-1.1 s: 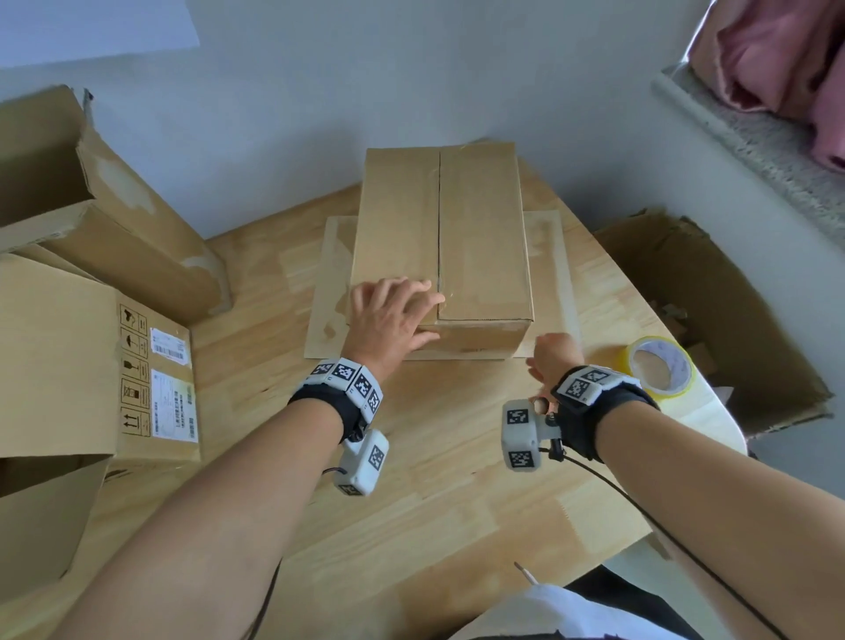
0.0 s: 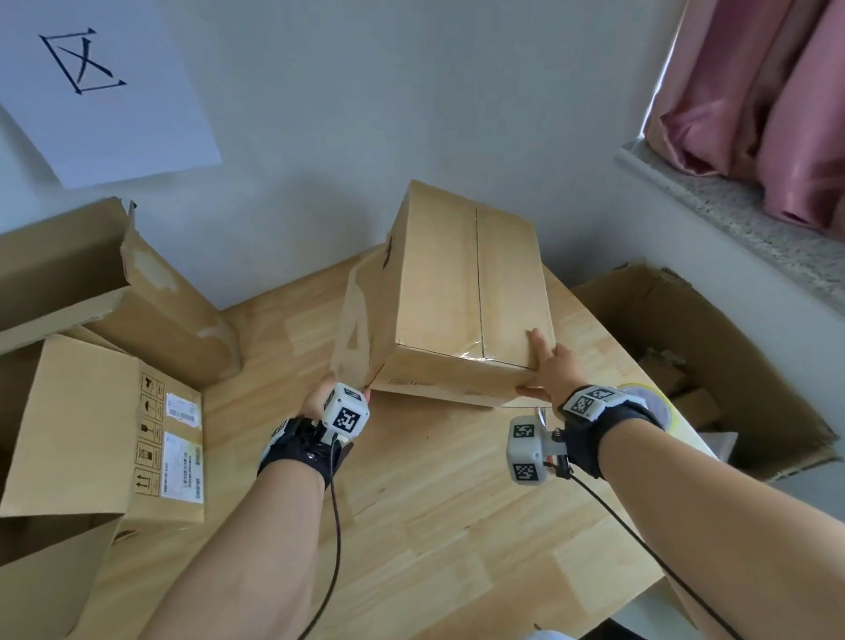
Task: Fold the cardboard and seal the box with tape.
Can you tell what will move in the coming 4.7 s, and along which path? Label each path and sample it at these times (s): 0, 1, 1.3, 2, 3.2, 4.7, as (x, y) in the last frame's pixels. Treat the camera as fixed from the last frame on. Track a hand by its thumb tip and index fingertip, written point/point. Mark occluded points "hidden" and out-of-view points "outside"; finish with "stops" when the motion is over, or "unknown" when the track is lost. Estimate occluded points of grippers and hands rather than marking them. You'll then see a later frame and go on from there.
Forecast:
brown Pico cardboard box: (456, 297) (445, 248) (425, 175) (404, 308) (399, 324) (359, 301)
left hand: (337, 379)/(348, 382) (359, 276)/(370, 282) (326, 190)/(331, 197) (295, 384)/(327, 371) (240, 362)/(236, 331) (270, 371)/(276, 376)
right hand: (529, 333)/(536, 350) (505, 258)/(516, 242) (493, 242)/(491, 246) (506, 260)/(499, 271) (515, 341)/(551, 300) (490, 295)/(479, 285)

